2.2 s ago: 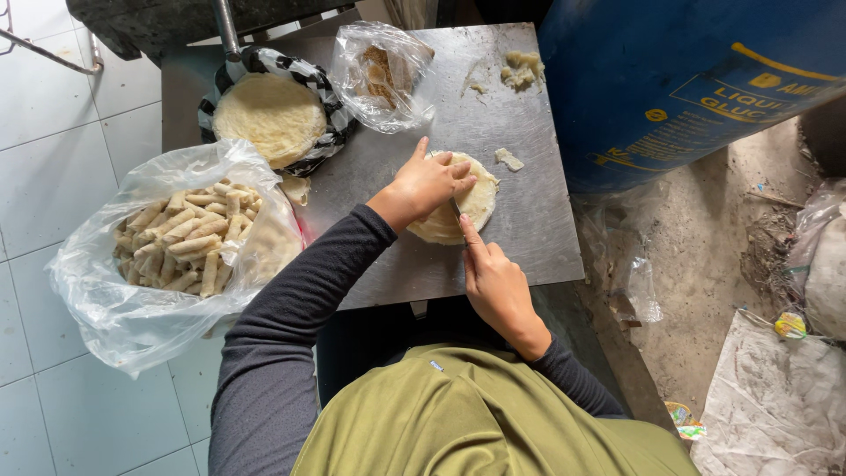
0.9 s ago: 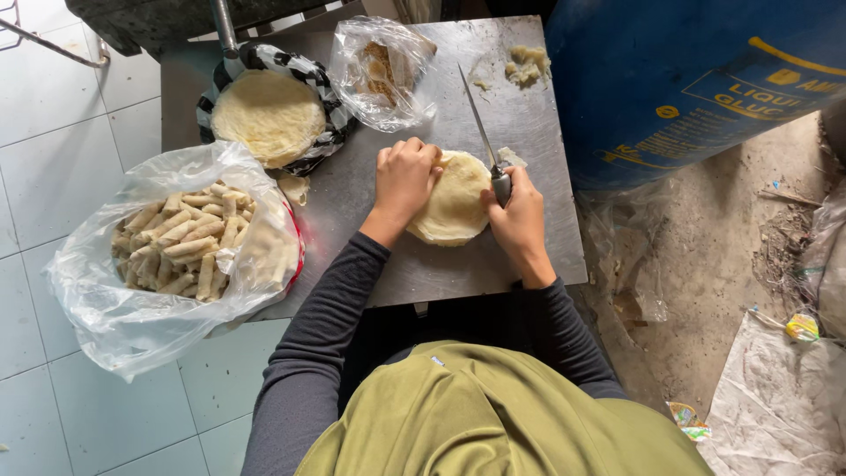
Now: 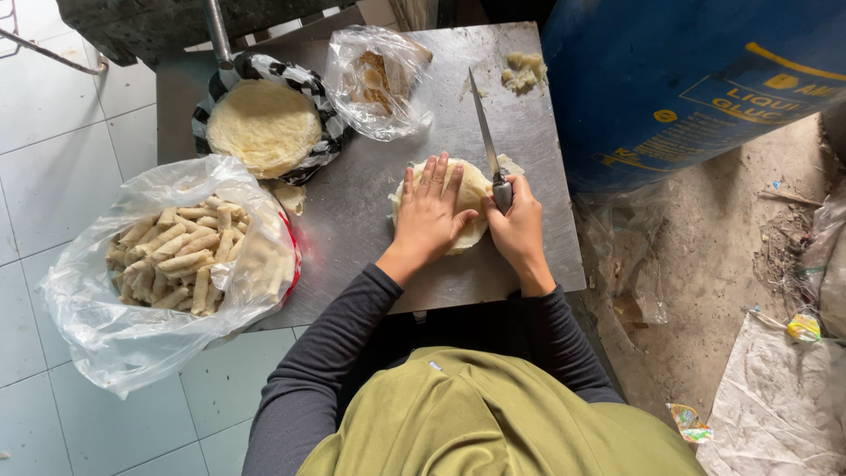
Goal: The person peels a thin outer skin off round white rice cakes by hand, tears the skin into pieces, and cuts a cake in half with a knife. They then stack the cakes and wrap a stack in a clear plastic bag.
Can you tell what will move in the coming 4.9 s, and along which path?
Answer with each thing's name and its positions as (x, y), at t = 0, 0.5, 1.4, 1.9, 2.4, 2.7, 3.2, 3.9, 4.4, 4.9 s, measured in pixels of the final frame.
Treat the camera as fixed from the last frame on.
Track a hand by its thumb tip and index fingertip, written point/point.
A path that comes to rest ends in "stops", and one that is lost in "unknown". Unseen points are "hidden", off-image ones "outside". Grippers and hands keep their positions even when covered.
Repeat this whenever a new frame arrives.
kitchen knife: (492, 153) (538, 167) (530, 183) (541, 165) (459, 210) (459, 209) (454, 204) (452, 195) (455, 209) (449, 190)
left hand: (477, 210)/(458, 162) (432, 204)/(416, 168) (434, 165)/(434, 162) (450, 207)/(447, 162) (430, 219)/(476, 176) (418, 223)/(470, 175) (418, 231)/(476, 173) (414, 226)/(475, 172) stops
right hand: (486, 194)/(498, 187) (535, 202)/(552, 188) (462, 237)/(460, 230) (536, 201)/(549, 171) (470, 251)/(466, 210) (471, 253)/(466, 211) (466, 252)/(461, 209) (459, 236)/(455, 194) stops

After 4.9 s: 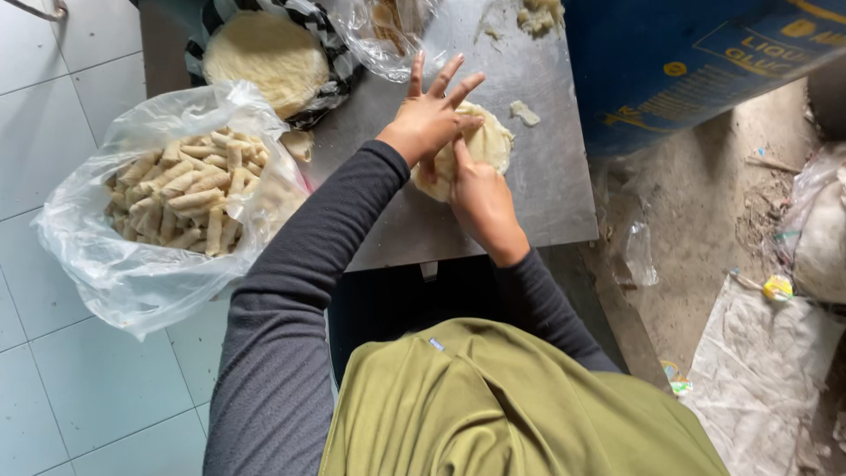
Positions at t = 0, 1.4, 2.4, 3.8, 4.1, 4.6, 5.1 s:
kitchen knife: (459, 140) (548, 215) (506, 78) (506, 78) (506, 78) (506, 78) (495, 170)
left hand: (417, 183)/(479, 120) (438, 183)/(475, 96) (446, 127)/(432, 111) (449, 134)/(430, 91) (468, 166)/(445, 119) stops
right hand: (465, 188)/(460, 150) (565, 261)/(557, 217) (458, 133)/(465, 108) (469, 143)/(470, 119) (476, 145)/(485, 129) (514, 116)/(527, 75) (532, 229)/(518, 186)

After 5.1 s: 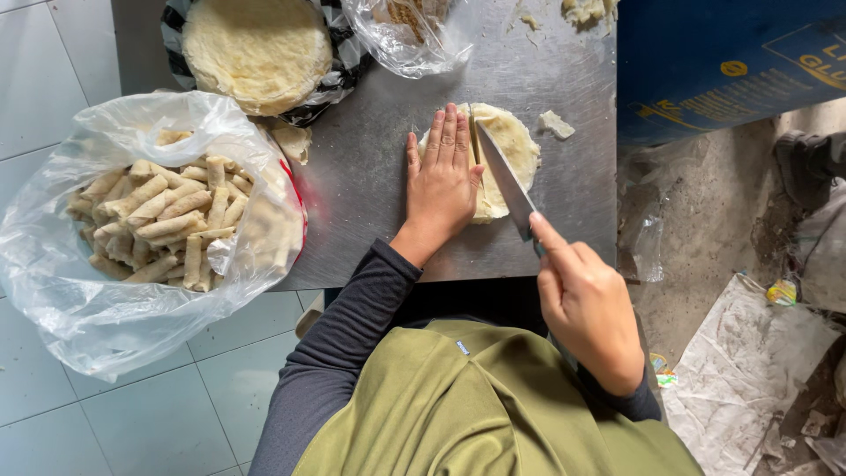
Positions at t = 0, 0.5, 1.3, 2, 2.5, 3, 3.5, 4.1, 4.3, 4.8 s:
kitchen knife: (516, 198) (503, 197) (499, 243) (578, 107) (570, 110) stops
layered white rice cake: (482, 161) (488, 161) (485, 156) (483, 155) (478, 155) (483, 156) (537, 131) (504, 149) (474, 135) (444, 161)
left hand: (479, 167)/(460, 116) (482, 165)/(466, 114) (477, 159)/(466, 109) (467, 139)/(449, 91) (465, 130)/(444, 105) (477, 140)/(453, 92) (476, 139)/(454, 94) (486, 185)/(485, 136) (462, 162)/(454, 141) (451, 185)/(440, 177)
right hand: (548, 260)/(539, 212) (522, 251)/(518, 205) (523, 317)/(522, 274) (580, 155)/(596, 117) (530, 149)/(555, 133) (494, 155)/(524, 134) (537, 124)/(542, 101) (500, 169)/(478, 126) (471, 140)/(453, 101) (424, 153)/(412, 135)

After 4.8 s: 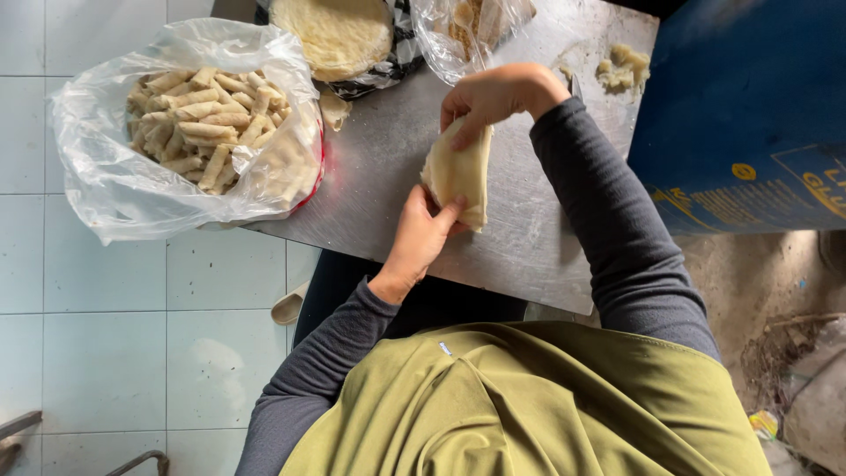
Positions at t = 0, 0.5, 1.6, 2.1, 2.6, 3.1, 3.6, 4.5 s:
kitchen knife: (575, 90) (575, 90) (575, 90) (575, 90) (575, 90) (575, 90) (581, 149) (499, 201)
layered white rice cake: (459, 172) (459, 178) (506, 163) (484, 193) (494, 173) (488, 173) (502, 175) (496, 179)
left hand: (459, 195)/(452, 188) (468, 199)/(420, 169) (493, 201)/(478, 166) (452, 200)/(466, 163) (472, 177)/(463, 157) (480, 183)/(461, 138) (471, 206)/(484, 133) (464, 189)/(520, 181)
right hand: (443, 157)/(437, 141) (461, 167)/(447, 130) (519, 181)/(518, 142) (510, 211)/(513, 173) (514, 182)/(514, 166) (515, 163)/(528, 156) (567, 197)/(593, 169) (490, 253)/(508, 211)

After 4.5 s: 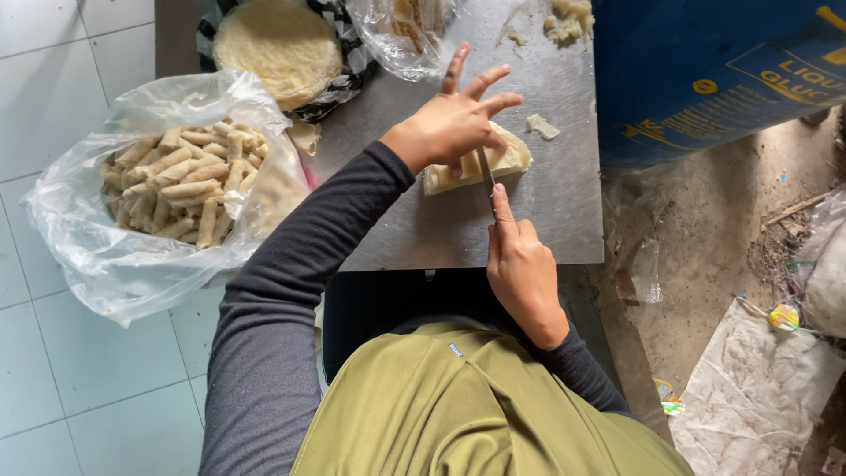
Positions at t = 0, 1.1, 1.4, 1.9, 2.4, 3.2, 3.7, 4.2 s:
kitchen knife: (488, 178) (482, 172) (479, 157) (478, 158) (482, 170) (476, 162) (480, 173) (569, 234)
left hand: (449, 176)/(500, 154) (448, 178)/(505, 155) (446, 178)/(504, 155) (443, 181)/(502, 155) (444, 182)/(503, 153) (442, 180)/(502, 154) (441, 175)/(502, 149) (459, 166)/(504, 132)
right hand: (493, 230)/(499, 185) (487, 228)/(494, 183) (482, 212)/(487, 164) (481, 214)/(485, 169) (486, 222)/(490, 180) (475, 203)/(480, 161) (482, 225)/(487, 182) (591, 284)/(591, 248)

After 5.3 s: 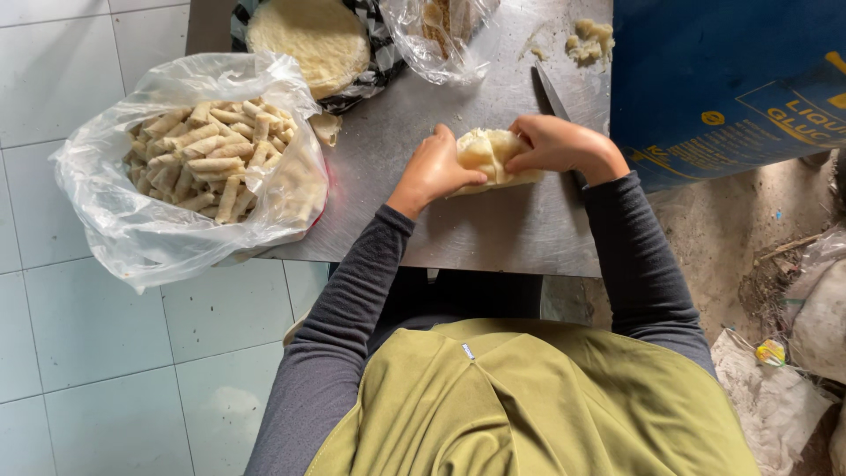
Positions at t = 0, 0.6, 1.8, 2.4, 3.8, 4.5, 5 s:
layered white rice cake: (490, 159) (497, 164) (546, 142) (470, 191) (455, 184) (469, 145) (469, 144)
left hand: (488, 182)/(449, 142) (484, 195)/(461, 152) (443, 156)/(436, 144) (480, 166)/(490, 179) outside outside outside
right hand: (508, 169)/(515, 139) (510, 187)/(510, 156) (533, 142)/(518, 121) (467, 206)/(446, 174) (486, 170)/(450, 168) (494, 124)/(459, 111) (489, 128)/(456, 114)

